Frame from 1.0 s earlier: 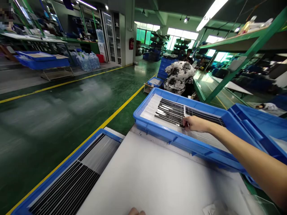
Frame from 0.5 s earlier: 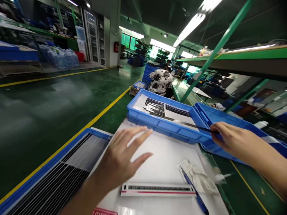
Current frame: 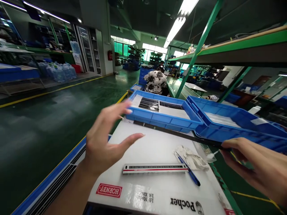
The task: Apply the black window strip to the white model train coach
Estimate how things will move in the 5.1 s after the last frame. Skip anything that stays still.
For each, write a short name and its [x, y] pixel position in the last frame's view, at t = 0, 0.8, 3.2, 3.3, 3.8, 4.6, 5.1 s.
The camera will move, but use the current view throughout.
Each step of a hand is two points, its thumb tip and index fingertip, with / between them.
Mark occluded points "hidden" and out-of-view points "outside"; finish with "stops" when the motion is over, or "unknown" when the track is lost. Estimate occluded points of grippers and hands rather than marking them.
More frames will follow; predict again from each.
black window strip: [171, 126] [164, 161] [161, 165] [161, 165] [155, 167] [155, 169] [160, 173]
white model train coach with red stripe: [156, 168] [156, 168] [160, 170] [160, 169] [154, 168] [154, 170] [159, 175]
left hand: [139, 131]/[133, 112] [166, 161]/[167, 167] [146, 174]/[153, 159] [149, 173]/[153, 160] [181, 184]/[182, 167] [185, 191]/[184, 169] [188, 198]/[180, 172]

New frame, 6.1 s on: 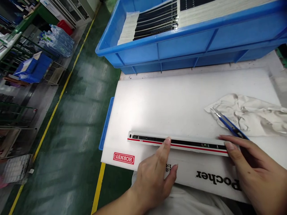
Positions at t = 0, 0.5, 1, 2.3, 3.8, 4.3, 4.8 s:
black window strip: [178, 142] [178, 141] [169, 138] [174, 140] [172, 142] [163, 144] [180, 143]
white model train coach with red stripe: [178, 145] [177, 144] [168, 140] [173, 142] [171, 145] [163, 147] [180, 145]
left hand: [172, 166]/[169, 141] [172, 162]/[172, 140] [195, 164]/[197, 144] [175, 164]/[170, 143] [151, 155]/[146, 138] [148, 155]/[143, 139] [144, 157]/[142, 138]

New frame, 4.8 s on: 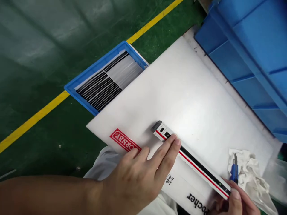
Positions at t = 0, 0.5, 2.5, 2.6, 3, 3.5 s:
black window strip: [198, 164] [198, 164] [208, 171] [200, 165] stops
white model train coach with red stripe: [196, 165] [196, 165] [206, 173] [198, 168] stops
left hand: [161, 159]/[178, 141] [157, 165]/[177, 142] [163, 159]/[174, 141] [163, 161]/[175, 142] [171, 166]/[191, 153] [188, 187]/[208, 170]
right hand: [229, 186]/[228, 182] [235, 188]/[229, 184] unknown

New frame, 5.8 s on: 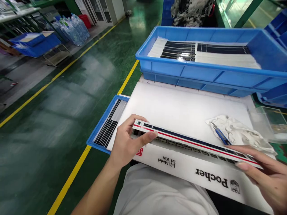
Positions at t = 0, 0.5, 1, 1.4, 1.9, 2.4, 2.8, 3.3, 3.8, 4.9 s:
black window strip: [193, 140] [227, 194] [191, 158] [205, 172] [189, 166] [186, 171] [173, 167] [162, 147] [165, 137] [168, 138]
white model train coach with red stripe: [192, 144] [223, 201] [186, 161] [201, 177] [185, 170] [180, 174] [169, 170] [158, 150] [160, 139] [164, 140]
left hand: [160, 132]/[148, 126] [166, 170]/[149, 139] [164, 184]/[145, 140] [176, 189]/[156, 145] [176, 190]/[154, 147] [170, 199]/[152, 154] [166, 190]/[151, 153] [159, 161]/[147, 134] [148, 142]/[142, 117] [150, 148]/[144, 116]

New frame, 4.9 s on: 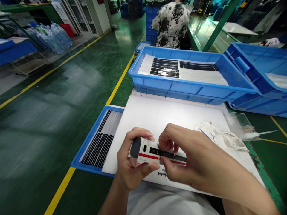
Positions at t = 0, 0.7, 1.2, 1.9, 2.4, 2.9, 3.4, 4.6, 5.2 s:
black window strip: [173, 156] [173, 155] [174, 157] [173, 156] [173, 156] [172, 155] [171, 153] [172, 149] [174, 152]
white model train coach with red stripe: [170, 159] [170, 158] [171, 160] [171, 159] [171, 160] [171, 158] [169, 156] [169, 152] [171, 155]
left hand: [159, 169]/[149, 138] [160, 170]/[150, 135] [162, 171]/[152, 137] [166, 170]/[155, 137] [167, 170]/[155, 138] [166, 169]/[154, 137] [165, 165]/[154, 134] [160, 158]/[148, 131] [163, 163]/[150, 134]
right hand: [167, 158]/[166, 153] [169, 156]/[164, 155] [174, 160]/[169, 157] [177, 161]/[172, 160] [180, 162]/[172, 160] [180, 162]/[172, 160] [176, 160]/[172, 158] [164, 159]/[163, 155] [161, 156]/[168, 153]

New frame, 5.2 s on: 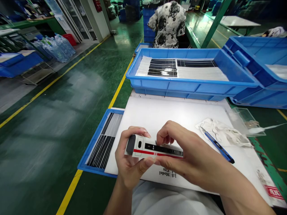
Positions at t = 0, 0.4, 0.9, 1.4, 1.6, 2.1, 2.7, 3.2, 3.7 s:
black window strip: [168, 150] [166, 148] [173, 155] [176, 158] [176, 157] [175, 151] [171, 163] [168, 176] [168, 166]
white model train coach with red stripe: [165, 153] [163, 151] [169, 159] [172, 161] [173, 161] [172, 156] [167, 165] [166, 160] [162, 158]
left hand: [156, 161]/[145, 134] [155, 158]/[142, 134] [163, 171]/[147, 142] [166, 173]/[149, 143] [167, 173]/[151, 143] [167, 169]/[149, 141] [165, 174]/[152, 161] [171, 181]/[154, 184] [169, 177]/[150, 179]
right hand: [157, 155]/[162, 151] [160, 155]/[158, 151] [160, 161]/[165, 158] [164, 164]/[171, 163] [163, 162]/[172, 161] [171, 158]/[166, 153] [174, 172]/[170, 173] [171, 177]/[168, 177] [174, 172]/[169, 174]

